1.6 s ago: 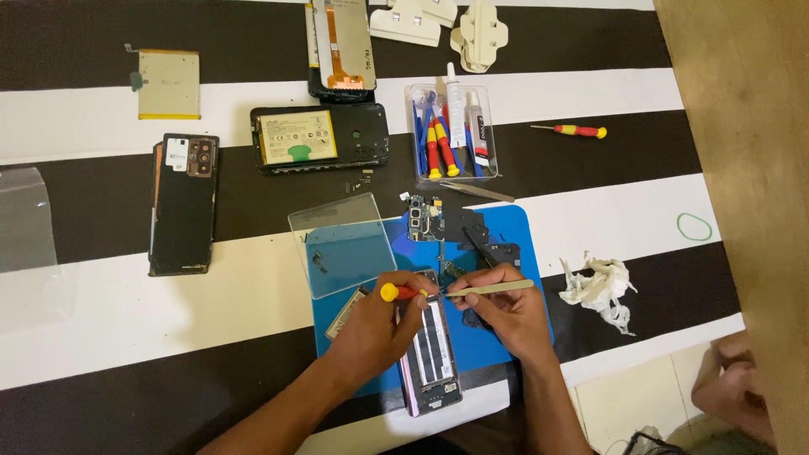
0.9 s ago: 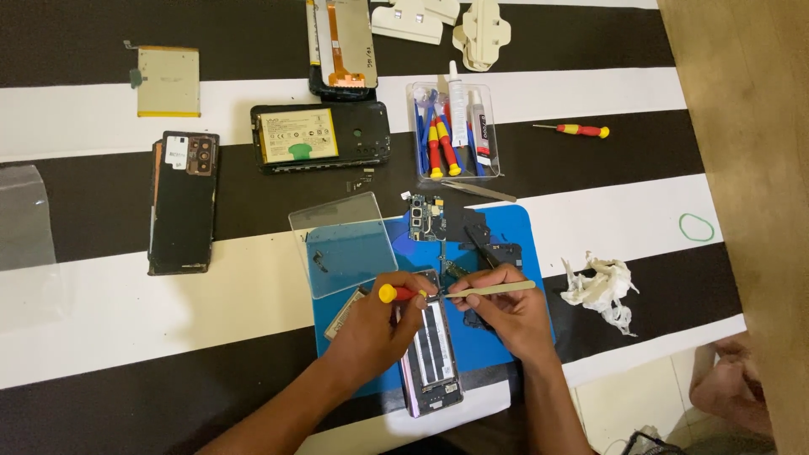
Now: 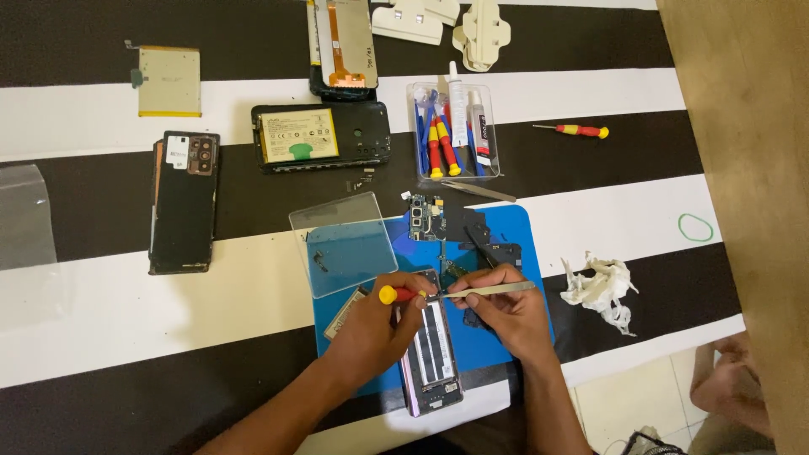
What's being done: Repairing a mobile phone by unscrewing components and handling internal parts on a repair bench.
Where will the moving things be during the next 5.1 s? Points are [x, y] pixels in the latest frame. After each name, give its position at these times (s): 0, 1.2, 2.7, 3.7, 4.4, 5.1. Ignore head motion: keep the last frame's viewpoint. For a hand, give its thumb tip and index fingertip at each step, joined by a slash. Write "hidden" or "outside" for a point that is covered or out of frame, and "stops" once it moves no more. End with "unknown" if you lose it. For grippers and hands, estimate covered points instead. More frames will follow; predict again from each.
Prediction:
red and yellow screwdriver: [404, 294] [405, 297] [407, 299] [483, 273] [455, 288] [385, 271]
metal tweezers: [490, 289] [492, 289] [517, 297] hidden hidden [494, 282]
left hand: [421, 302]/[422, 287] [422, 305]/[420, 287] [423, 307]/[425, 289] [421, 299]/[430, 275] [446, 327]/[447, 290] [406, 287]/[402, 274]
right hand: [466, 301]/[471, 289] [470, 298]/[473, 289] [501, 289]/[497, 275] [487, 281]/[494, 264] [445, 299]/[457, 261] [494, 295]/[504, 285]

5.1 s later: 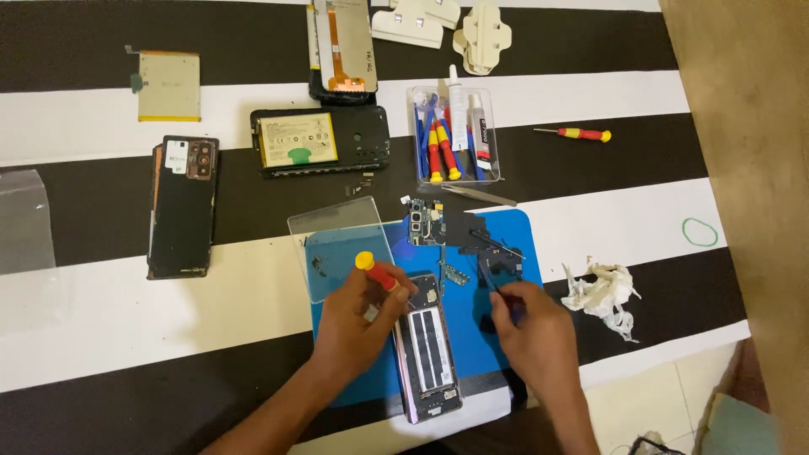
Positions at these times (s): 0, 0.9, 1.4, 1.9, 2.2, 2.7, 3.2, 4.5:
red and yellow screwdriver: [382, 277] [387, 285] [390, 285] [391, 285] [391, 284] [391, 286] [395, 287] [412, 285]
metal tweezers: [493, 288] [490, 300] stops
left hand: [403, 294]/[399, 281] [411, 297]/[409, 290] [413, 298]/[410, 288] [413, 299]/[410, 289] [413, 297]/[412, 288] [412, 298]/[410, 287] [417, 297]/[416, 287] [428, 296]/[426, 282]
right hand: [493, 301]/[503, 291] [466, 305]/[467, 297] [467, 300]/[457, 297] [458, 303]/[457, 300] stops

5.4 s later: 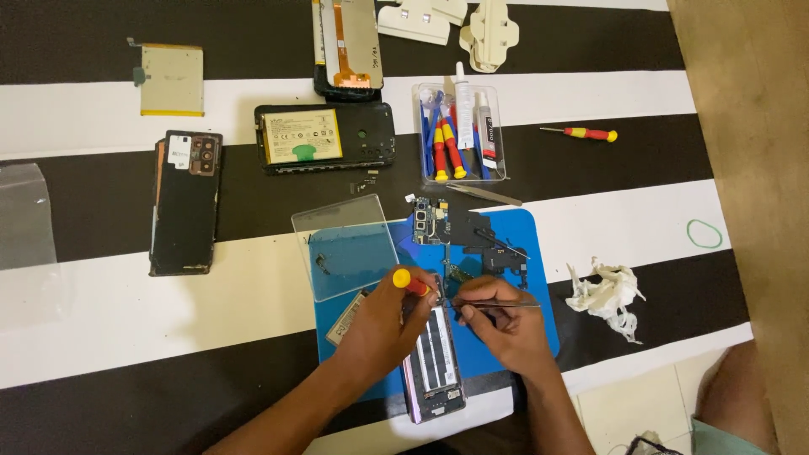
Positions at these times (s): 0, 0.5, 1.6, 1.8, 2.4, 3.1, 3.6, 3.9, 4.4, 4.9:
metal tweezers: [497, 303] [497, 299] [497, 307] [498, 307] [494, 311] [493, 312] [494, 313] [495, 313] [498, 312] [500, 322]

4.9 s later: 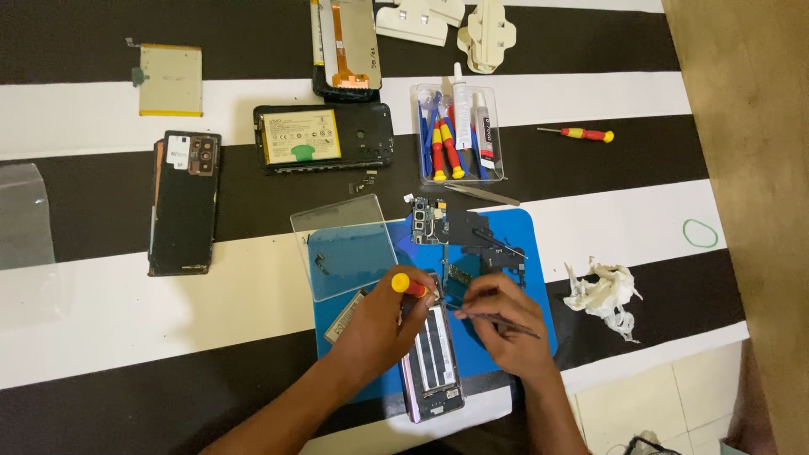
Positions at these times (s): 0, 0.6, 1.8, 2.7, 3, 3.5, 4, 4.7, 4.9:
red and yellow screwdriver: [415, 288] [413, 287] [421, 293] [423, 294] [425, 294] [430, 294] [449, 298] stops
metal tweezers: [498, 321] [495, 331] [493, 333] [496, 332] [496, 330] [497, 313] [461, 335] stops
left hand: [429, 300]/[429, 285] [430, 298]/[428, 285] [433, 304]/[433, 287] [433, 306]/[433, 289] [434, 305]/[433, 288] [436, 305]/[444, 285] [442, 319]/[453, 272] [427, 303]/[441, 284] [424, 299]/[434, 281]
right hand: [470, 309]/[461, 314] [469, 317]/[458, 321] [467, 318]/[456, 324] [470, 317]/[458, 323] [469, 317]/[458, 321] [491, 299]/[477, 302] [486, 318]/[486, 278] [456, 310]/[445, 300] [448, 306]/[435, 291]

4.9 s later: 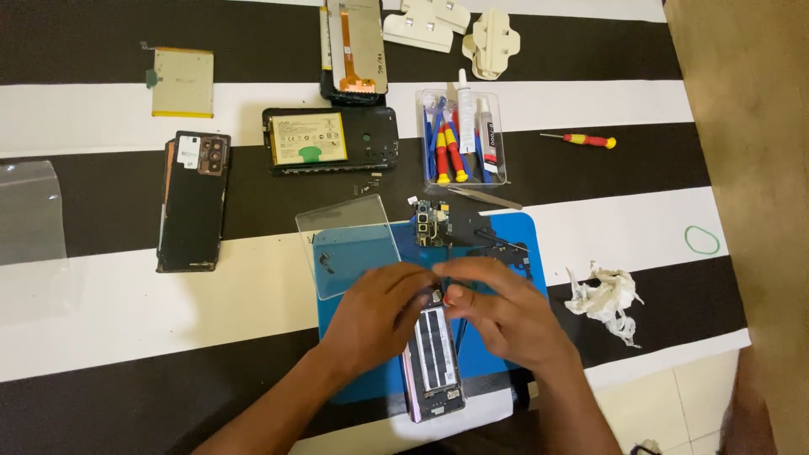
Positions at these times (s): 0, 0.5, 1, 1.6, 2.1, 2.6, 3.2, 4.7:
red and yellow screwdriver: [451, 298] [460, 300] [452, 302] [464, 301] [467, 302] [476, 294] [468, 299] [469, 297]
left hand: [426, 298]/[436, 280] [400, 280]/[413, 262] [396, 275]/[412, 261] [373, 259]/[387, 245] [336, 233]/[352, 223] [344, 239]/[359, 227] [345, 240]/[363, 229] [347, 243]/[365, 232]
right hand: [450, 305]/[437, 289] [457, 310]/[459, 299] [451, 310]/[443, 296] [459, 313]/[461, 294] [466, 301]/[449, 296] [467, 306]/[483, 283] [467, 301]/[461, 293] [469, 295]/[473, 290]

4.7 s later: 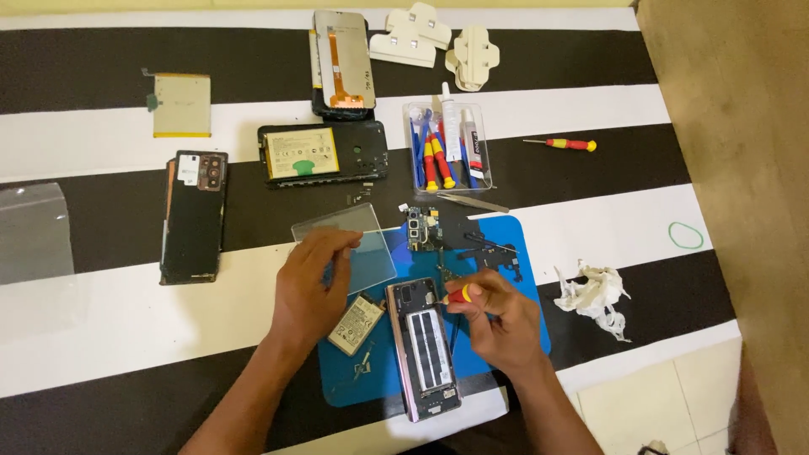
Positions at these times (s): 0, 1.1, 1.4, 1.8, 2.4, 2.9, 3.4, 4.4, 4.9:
red and yellow screwdriver: [459, 296] [522, 306] [522, 310] [521, 309] [521, 297] [516, 295] [515, 295] [504, 288] [504, 288]
metal tweezers: [455, 329] [455, 329] [455, 329] [455, 329] [455, 329] [455, 329] [455, 329] [497, 321] [539, 310]
opened phone frame with bronze edge: [422, 350] [422, 350] [422, 350] [422, 350] [424, 341] [423, 338] [413, 343] [447, 339] [431, 358]
right hand: [460, 295]/[462, 288] [536, 296]/[561, 282] [536, 299]/[560, 283] [535, 300]/[559, 283] [538, 292]/[565, 281] [533, 292]/[555, 280] [531, 290]/[553, 277] [481, 341]/[475, 339] [522, 314]/[510, 322]

